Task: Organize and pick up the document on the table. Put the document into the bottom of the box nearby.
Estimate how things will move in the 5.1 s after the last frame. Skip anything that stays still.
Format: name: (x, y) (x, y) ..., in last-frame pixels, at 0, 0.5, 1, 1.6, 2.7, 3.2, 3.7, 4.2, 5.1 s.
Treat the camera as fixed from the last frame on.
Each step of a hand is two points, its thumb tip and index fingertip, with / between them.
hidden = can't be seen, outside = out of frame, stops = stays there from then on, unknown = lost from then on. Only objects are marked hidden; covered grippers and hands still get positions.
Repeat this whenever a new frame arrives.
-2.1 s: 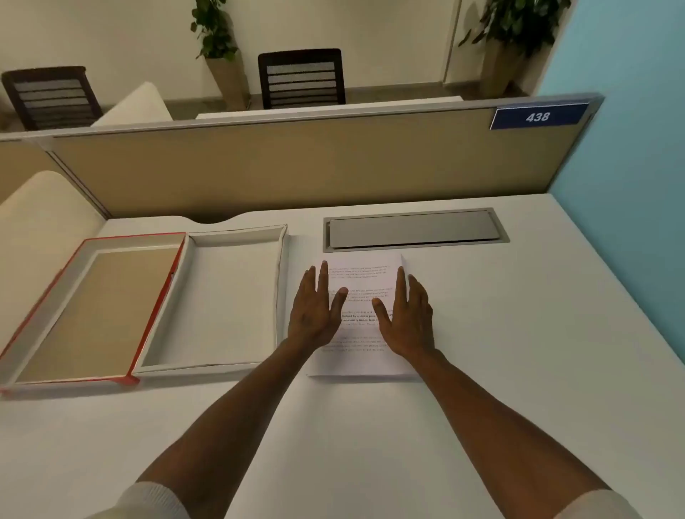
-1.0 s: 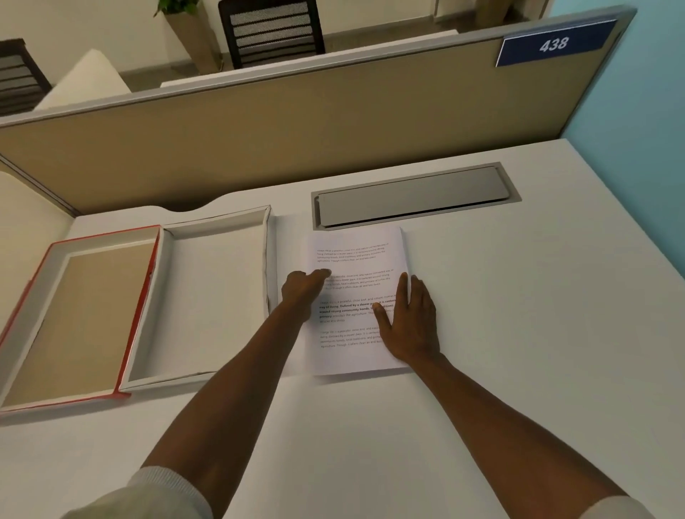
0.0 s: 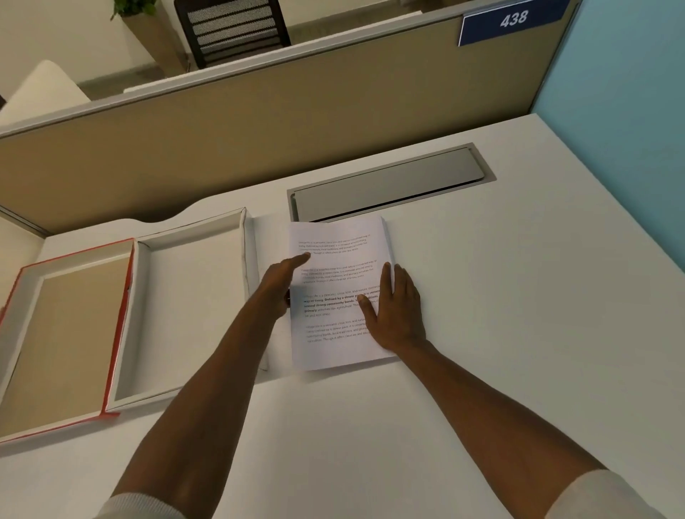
stack of printed white paper: (342, 292) (341, 289) (346, 285) (332, 282) (346, 300) (342, 306) (196, 292) (164, 298) (181, 303)
left hand: (311, 257)/(299, 261) (316, 261)/(310, 255) (314, 267)/(307, 253) (300, 289)/(284, 266) (302, 324)/(297, 301) (294, 335)/(287, 314) (141, 322)/(129, 302) (123, 298)/(127, 295) (164, 312)/(136, 296)
right hand: (360, 297)/(386, 267) (360, 298)/(388, 267) (373, 242)/(387, 241) (367, 278)/(389, 248) (385, 307)/(397, 279) (381, 316)/(392, 288) (243, 282)/(263, 261) (206, 274)/(213, 282) (210, 310)/(228, 275)

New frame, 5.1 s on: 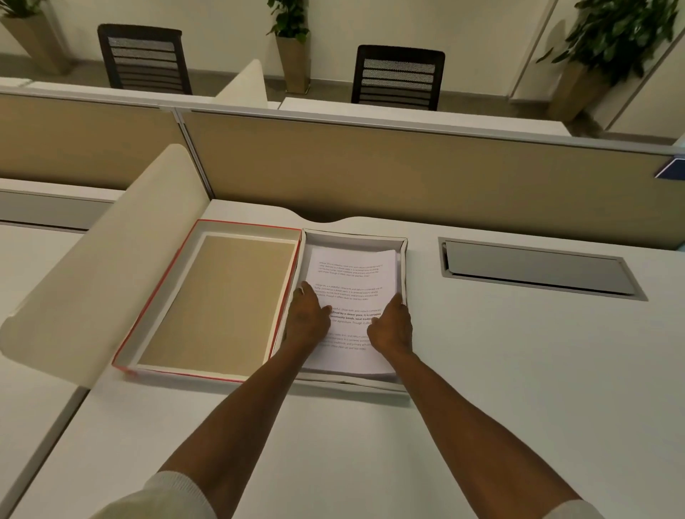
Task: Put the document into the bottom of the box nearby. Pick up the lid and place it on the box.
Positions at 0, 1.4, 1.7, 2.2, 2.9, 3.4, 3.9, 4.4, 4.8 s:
orange-edged box lid: (214, 300) (214, 300) (224, 300) (214, 297) (256, 253) (303, 278) (334, 299) (355, 283) (350, 293)
left hand: (329, 308)/(305, 284) (179, 358)/(129, 356) (167, 359)/(128, 377) (149, 348)/(98, 349) (241, 307)/(199, 273) (344, 353)/(338, 301) (264, 334)/(264, 329) (290, 313)/(286, 295) (281, 322)/(283, 308)
right hand: (372, 323)/(395, 297) (261, 383)/(261, 349) (268, 385)/(265, 356) (253, 378)/(258, 343) (214, 222)/(250, 224) (339, 273)/(358, 264) (399, 337)/(409, 320) (416, 332)/(412, 319) (408, 342)/(404, 327)

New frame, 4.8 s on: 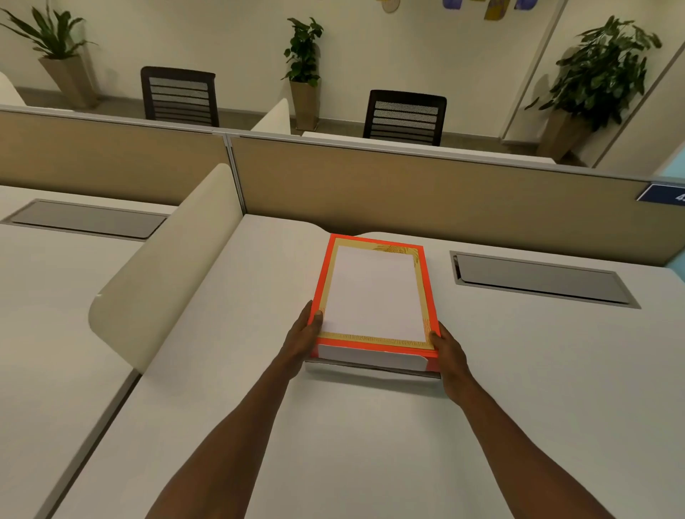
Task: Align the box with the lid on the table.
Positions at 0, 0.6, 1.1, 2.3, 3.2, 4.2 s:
orange-edged box lid: (375, 294) (375, 297) (375, 304) stops
left hand: (322, 310)/(321, 301) (319, 317)/(320, 305) (320, 329)/(317, 317) (362, 357)/(343, 317) (361, 357)/(343, 316) (348, 384)/(330, 328)
right hand: (432, 332)/(427, 321) (432, 338)/(429, 328) (431, 347)/(430, 338) (395, 337)/(412, 313) (333, 284)/(345, 262) (419, 347)/(436, 335)

